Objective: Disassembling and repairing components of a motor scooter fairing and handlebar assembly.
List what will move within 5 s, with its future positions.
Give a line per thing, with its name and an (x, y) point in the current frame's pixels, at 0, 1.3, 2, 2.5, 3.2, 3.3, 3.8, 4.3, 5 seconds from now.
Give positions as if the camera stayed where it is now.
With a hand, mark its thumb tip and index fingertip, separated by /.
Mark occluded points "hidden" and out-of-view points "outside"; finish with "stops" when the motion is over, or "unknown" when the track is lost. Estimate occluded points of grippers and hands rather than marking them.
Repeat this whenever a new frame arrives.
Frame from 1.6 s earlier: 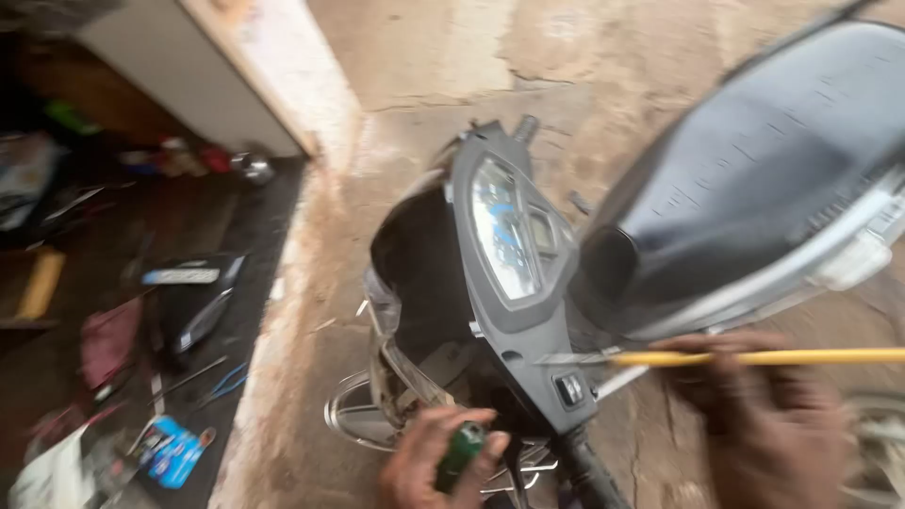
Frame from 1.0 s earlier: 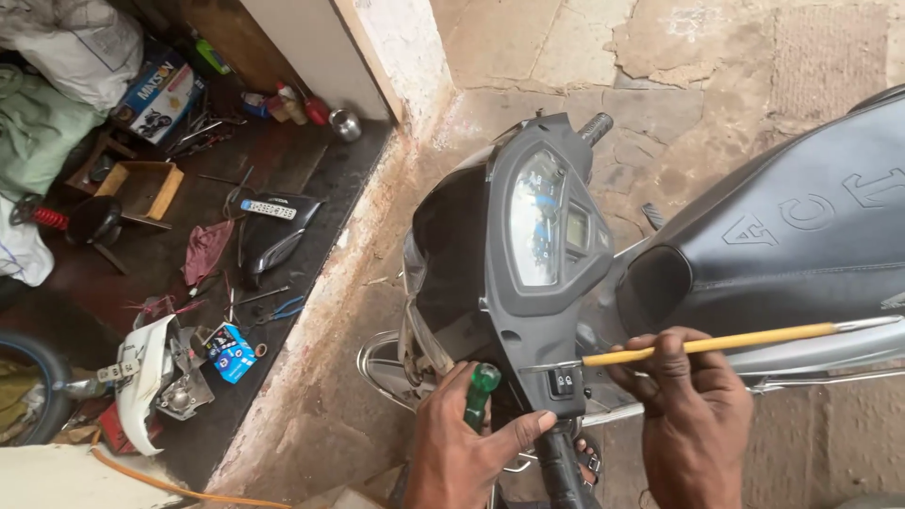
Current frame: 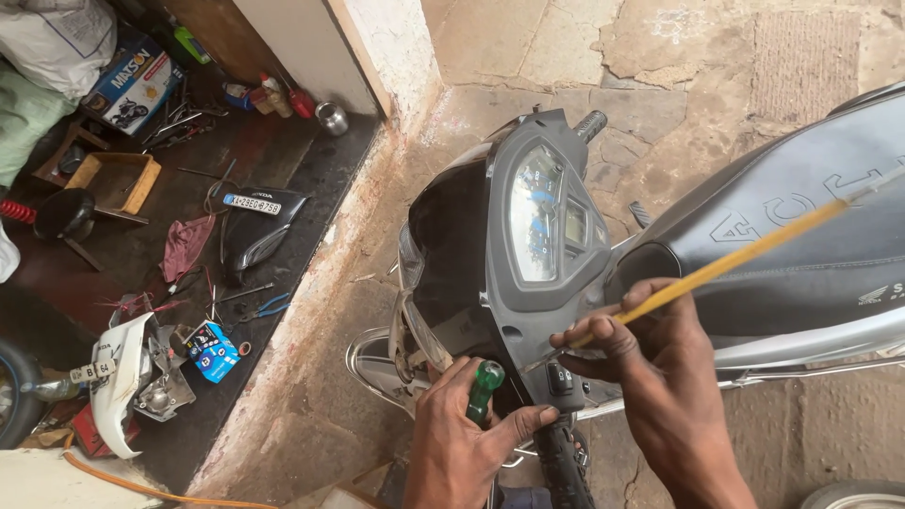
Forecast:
long yellow screwdriver: (707, 274) (628, 216) outside (876, 438) (549, 103) (537, 109) (536, 126) (543, 121) (515, 33)
green-handled screwdriver: (484, 389) (464, 391) (552, 419) (415, 230) (391, 160) (390, 155) (387, 147) (380, 145) (375, 147)
scooter handlebar assembly with grey and black fairing: (515, 257) (474, 253) (511, 258) (541, 302) (493, 273) (487, 269) (481, 269) (475, 268) (474, 269)
left hand: (561, 409)/(509, 407) (517, 436)/(498, 404) (552, 425)/(568, 391) (433, 210)/(439, 198) (402, 140)/(423, 170) (404, 139)/(427, 178) (401, 134)/(430, 154) (394, 127)/(410, 161) (389, 128)/(406, 153)
right hand: (607, 316)/(623, 304) (487, 274)/(509, 257) (818, 488)/outside (878, 383)/(884, 401) (484, 137)/(491, 138) (471, 136)/(480, 140) (474, 142)/(480, 150) (483, 130)/(490, 140) (419, 105)/(440, 98)

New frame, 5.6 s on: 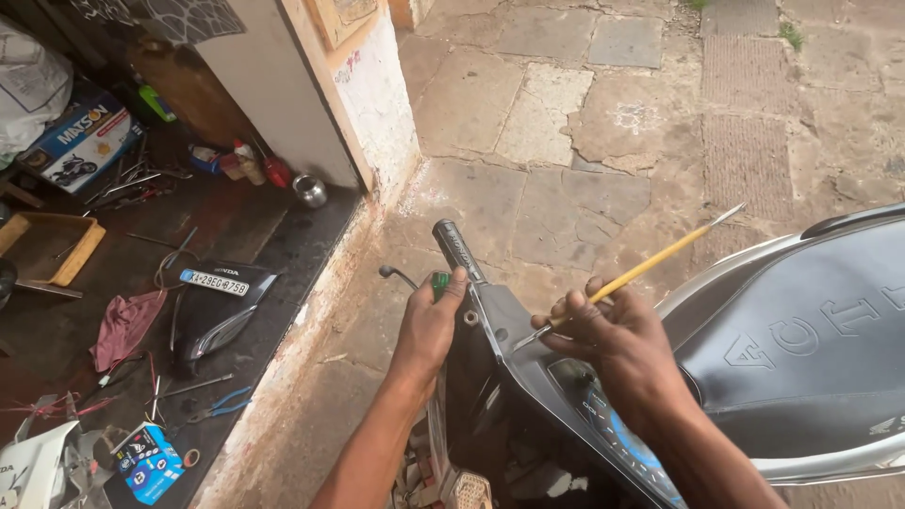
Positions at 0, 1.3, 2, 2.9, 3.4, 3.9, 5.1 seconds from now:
long yellow screwdriver: (633, 274) (652, 264) (646, 259) (645, 286) (586, 481) outside (344, 318)
green-handled screwdriver: (440, 283) (441, 345) (426, 355) (433, 372) (430, 365) hidden (485, 340)
scooter handlebar assembly with grey and black fairing: (563, 427) (565, 419) (566, 418) (576, 432) (582, 459) (565, 429) (531, 380)
left hand: (460, 269)/(470, 295) (479, 349)/(463, 333) (433, 336)/(431, 346) (445, 342)/(457, 343) (457, 342)/(471, 349) (489, 334)/(503, 340) (470, 346)/(493, 356)
right hand: (577, 294)/(577, 294) (575, 288)/(581, 290) (583, 276)/(582, 279) (609, 325)/(603, 321) unknown

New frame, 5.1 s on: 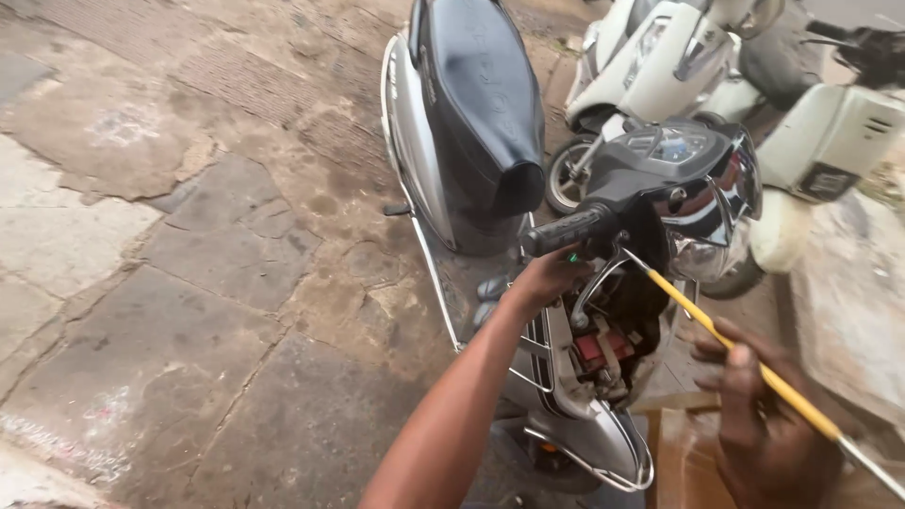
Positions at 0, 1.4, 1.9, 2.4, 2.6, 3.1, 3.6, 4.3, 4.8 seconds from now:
long yellow screwdriver: (738, 351) (583, 298) (631, 276) (629, 316) (651, 294) (640, 383) outside outside (645, 493)
green-handled screwdriver: (574, 257) (598, 259) (594, 266) (607, 278) (605, 286) (631, 342) (648, 385) (594, 370) (585, 364)
scooter handlebar assembly with grey and black fairing: (676, 184) (703, 169) (694, 176) (704, 192) (698, 193) (713, 245) (796, 254) (734, 295) (716, 273)
left hand: (591, 269)/(593, 251) (599, 262)/(610, 251) (627, 259)/(624, 252) (631, 274)/(627, 260) (636, 280)/(627, 261) (655, 344)/(653, 334) (676, 328)/(684, 333) (692, 311)/(661, 357) (675, 287)/(654, 338)
right hand: (732, 349)/(718, 325) (578, 319)/(578, 307) (612, 269)/(628, 265) (616, 332)/(622, 308) (636, 290)/(643, 292) (649, 435)/(649, 399) outside outside outside/(660, 507)

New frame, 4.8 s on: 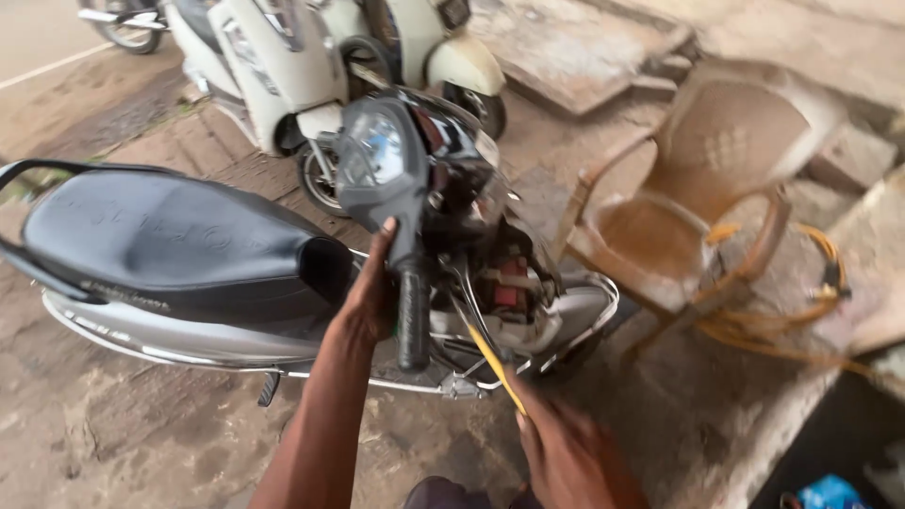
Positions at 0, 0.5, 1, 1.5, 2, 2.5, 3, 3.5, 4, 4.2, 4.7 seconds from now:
long yellow screwdriver: (498, 370) (445, 314) (445, 341) (540, 460) (497, 466) (363, 443) (321, 363) (383, 355) (438, 347) (389, 331) (335, 433)
green-handled screwdriver: (406, 326) (395, 333) (383, 340) (361, 339) (338, 339) (314, 339) (255, 250) hidden hidden hidden hidden
scooter handlebar assembly with grey and black fairing: (410, 167) (386, 180) (396, 180) (401, 204) (408, 194) (406, 181) stops
left hand: (384, 226)/(421, 257) (367, 237)/(417, 265) (367, 238)/(422, 263) (360, 253)/(410, 266) (370, 285)/(417, 306) (331, 265)/(366, 295) (264, 247)/(287, 256) (388, 276)/(401, 272) (370, 282)/(382, 283) (349, 275)/(360, 269) (332, 270)/(334, 245)
right hand: (522, 416)/(511, 366) (475, 343)/(474, 341) (470, 392)/(462, 359) (527, 471)/(531, 482) (492, 481)/(505, 469) (363, 454)/(357, 438) (278, 382)/(311, 374) unknown

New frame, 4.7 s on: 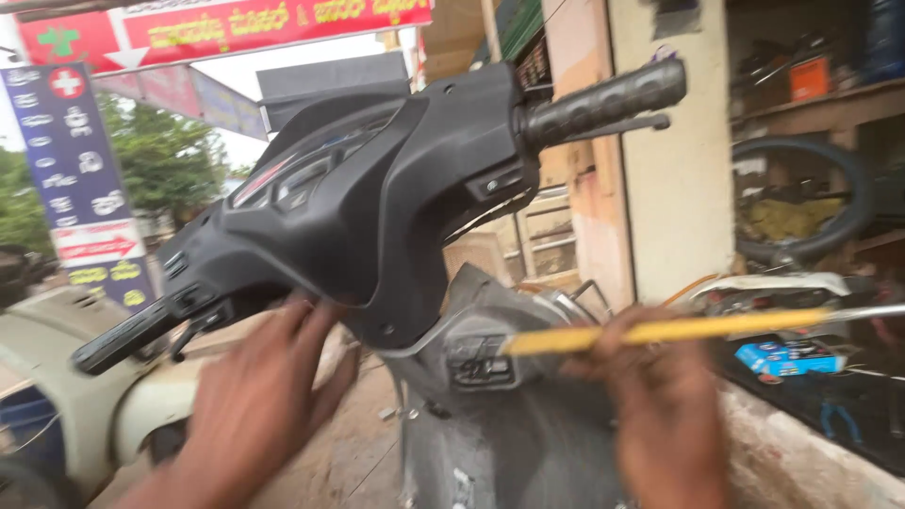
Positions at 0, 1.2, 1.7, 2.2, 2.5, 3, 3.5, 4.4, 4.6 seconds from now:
long yellow screwdriver: (665, 331) (658, 224) (605, 203) (590, 189) (533, 272) (632, 226) (653, 274) (716, 239) (685, 263)
scooter handlebar assembly with grey and black fairing: (361, 205) (376, 199) (381, 202) (373, 201) (372, 203) (377, 205) (386, 201) (360, 190) (359, 188)
left hand: (351, 354)/(338, 296) (465, 110)/(405, 96) (471, 108)/(413, 100) (471, 100)/(418, 93) (473, 101)/(419, 94) (476, 103)/(423, 96) (485, 102)/(430, 88) (516, 195)/(474, 76) (522, 196)/(476, 81)
right hand: (597, 342)/(589, 347) (658, 236)/(636, 219) (595, 207)/(604, 198) (578, 193)/(584, 189) (514, 269)/(507, 256) (617, 233)/(602, 217) (657, 275)/(648, 259) (715, 234)/(710, 227) (678, 259)/(665, 255)

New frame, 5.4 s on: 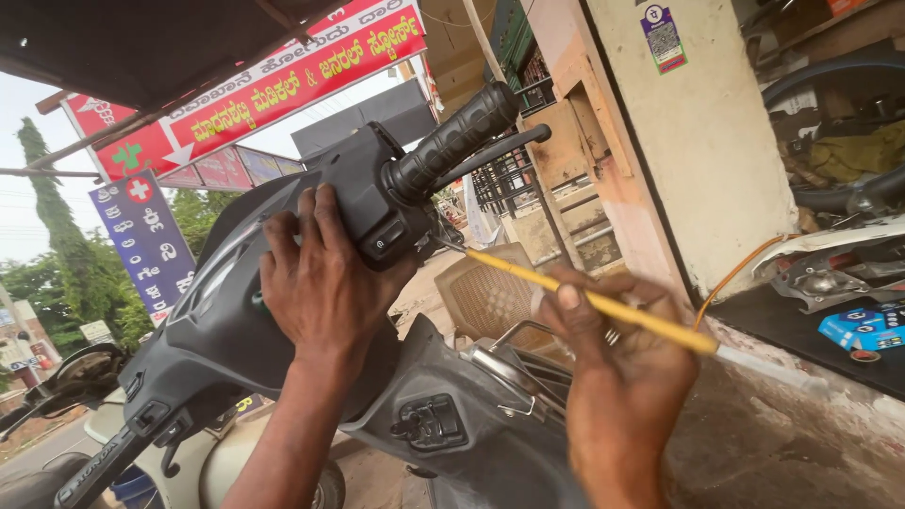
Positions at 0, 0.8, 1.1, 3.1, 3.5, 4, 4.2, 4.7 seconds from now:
long yellow screwdriver: (583, 297) (550, 130) (535, 126) (476, 184) (378, 191) (281, 223) (252, 244) (238, 270)
green-handled screwdriver: hidden hidden (256, 298) hidden (502, 320) (467, 365) (412, 331) (381, 334)
scooter handlebar assembly with grey and black fairing: (290, 283) (277, 288) (275, 291) (385, 310) (327, 263) (306, 265) (294, 265) (251, 293)
left hand: (410, 255)/(321, 186) (406, 257)/(322, 189) (406, 262)/(322, 188) outside (342, 330)/(339, 395) (262, 409)/(326, 420) (236, 366)/(279, 396) (176, 388)/(237, 411)
right hand: (567, 291)/(585, 287) (527, 146)/(541, 123) (515, 132)/(532, 111) (460, 196)/(464, 210) (381, 192)/(379, 209) (294, 220)/(267, 247) (286, 242)/(266, 270) (264, 276)/(239, 296)

